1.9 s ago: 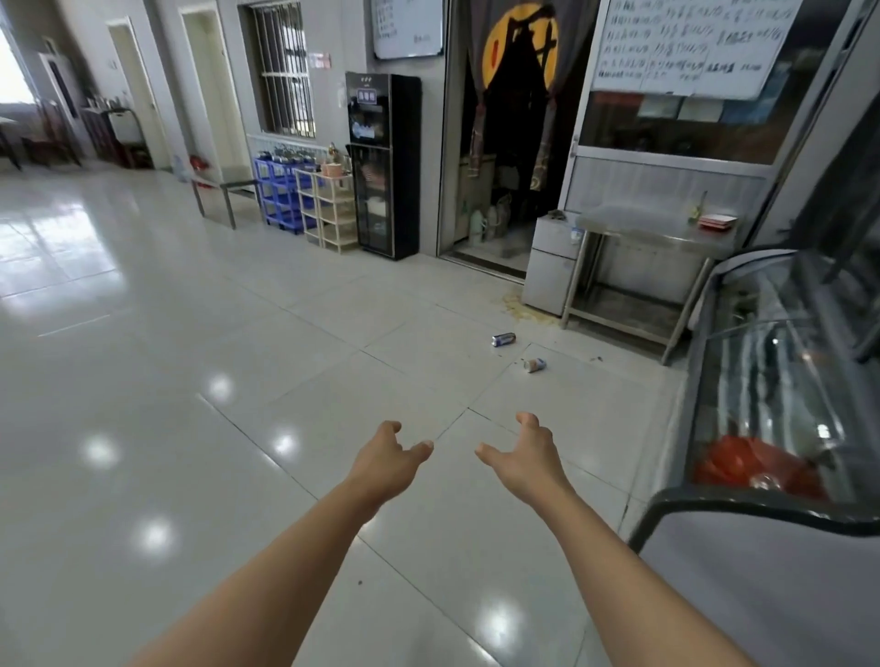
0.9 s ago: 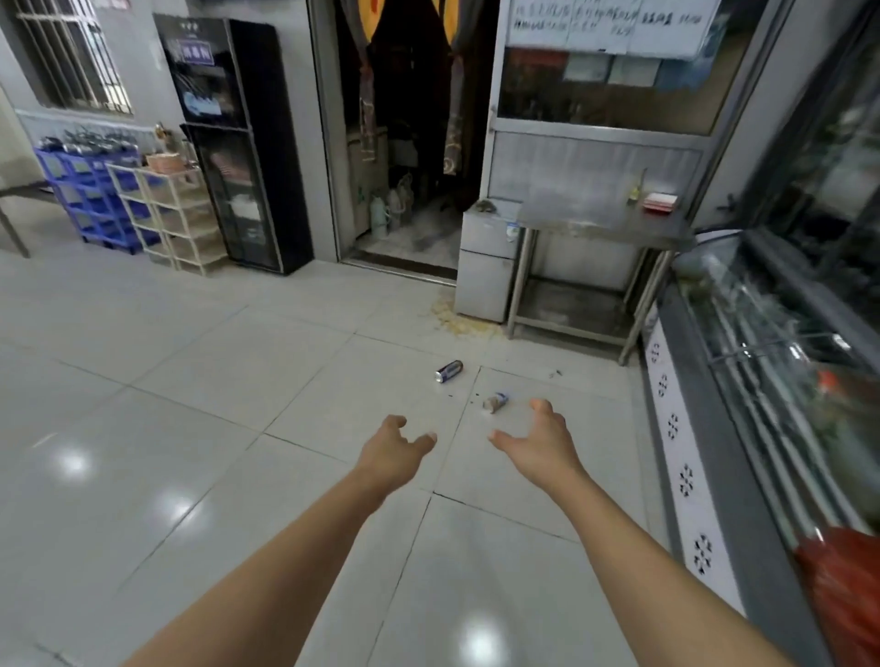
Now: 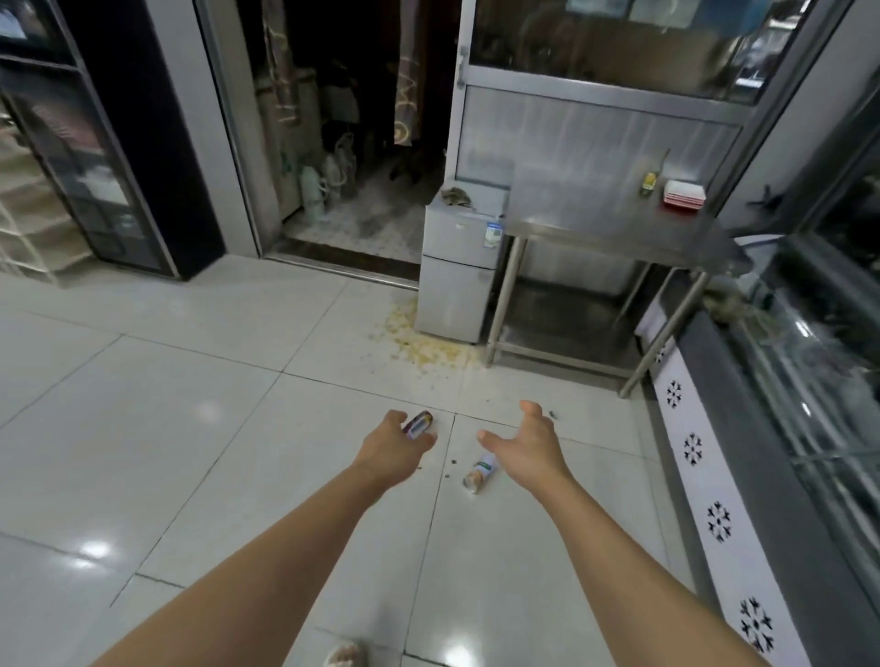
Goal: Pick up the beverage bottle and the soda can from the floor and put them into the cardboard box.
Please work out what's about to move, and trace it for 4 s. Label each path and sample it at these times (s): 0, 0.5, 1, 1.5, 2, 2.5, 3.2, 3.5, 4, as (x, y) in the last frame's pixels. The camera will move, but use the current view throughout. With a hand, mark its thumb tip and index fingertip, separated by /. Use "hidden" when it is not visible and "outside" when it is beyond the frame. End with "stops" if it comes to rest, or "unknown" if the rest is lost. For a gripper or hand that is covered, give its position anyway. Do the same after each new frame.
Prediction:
tall blue, silver and red soda can: (417, 426) (417, 426) (417, 426) (417, 426) (417, 426) (417, 426) (418, 424) (423, 426) (461, 366)
short white beverage can with green label: (478, 476) (478, 476) (478, 476) (478, 476) (478, 476) (474, 468) (443, 443) (450, 444) (488, 389)
left hand: (432, 425)/(405, 411) (460, 336)/(445, 333) (486, 339)/(475, 336) (485, 397)/(477, 391) (465, 445)/(461, 437) (452, 446)/(447, 438) (417, 429)/(410, 416) (422, 434)/(416, 423) (459, 372)/(452, 361)
right hand: (480, 425)/(522, 396) (490, 343)/(525, 339) (509, 350)/(535, 354) (491, 409)/(510, 416) (475, 455)/(497, 460) (465, 461)/(484, 464) (435, 440)/(452, 436) (442, 440)/(459, 438) (477, 384)/(497, 383)

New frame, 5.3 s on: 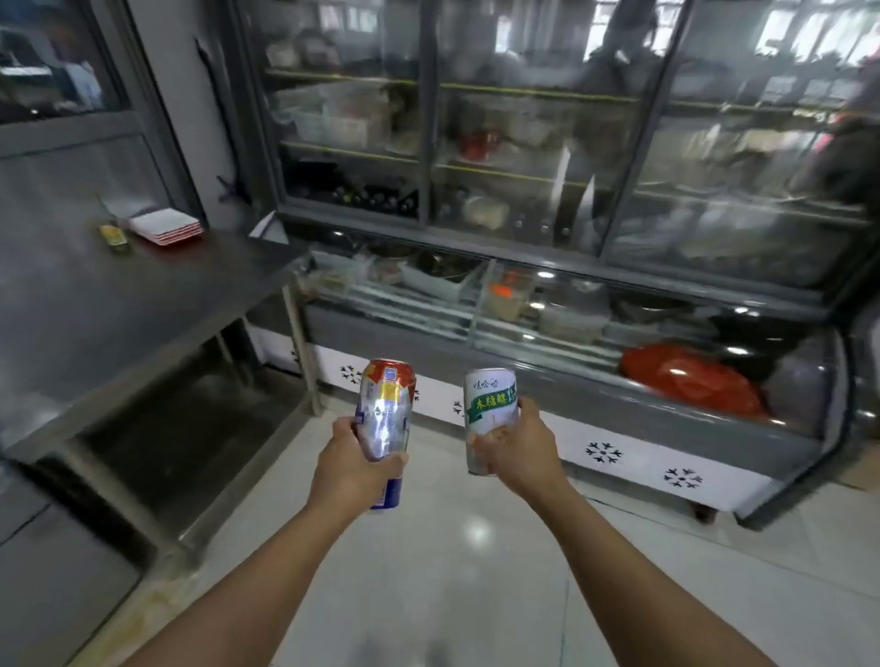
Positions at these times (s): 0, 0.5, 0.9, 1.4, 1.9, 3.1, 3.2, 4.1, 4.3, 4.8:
tall blue, silver and red soda can: (382, 432) (844, 533) outside outside outside outside outside outside outside outside
short white beverage can with green label: (491, 419) outside outside outside hidden outside outside outside outside outside
left hand: (405, 455)/(363, 421) outside/(826, 518) outside outside outside outside outside outside outside outside
right hand: (470, 435)/(498, 407) outside outside outside unknown

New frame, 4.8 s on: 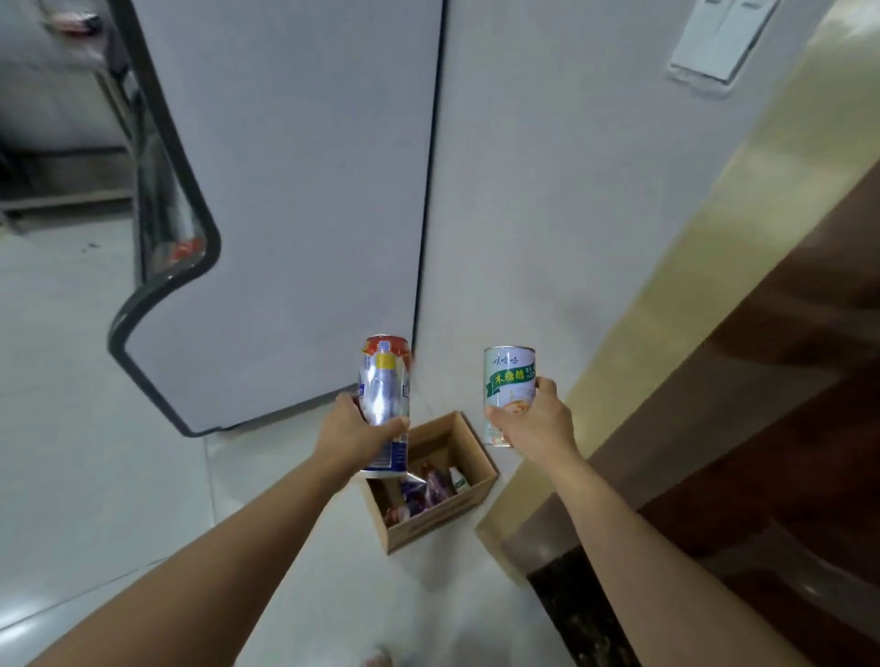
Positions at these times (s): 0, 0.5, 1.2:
tall blue, silver and red soda can: (384, 406) (388, 406) (405, 472)
short white beverage can with green label: (509, 395) (460, 391) (438, 454)
left hand: (404, 419)/(366, 400) (402, 408)/(376, 409) (416, 469)/(394, 477)
right hand: (486, 408)/(522, 387) (443, 399)/(467, 384) (430, 461)/(444, 446)

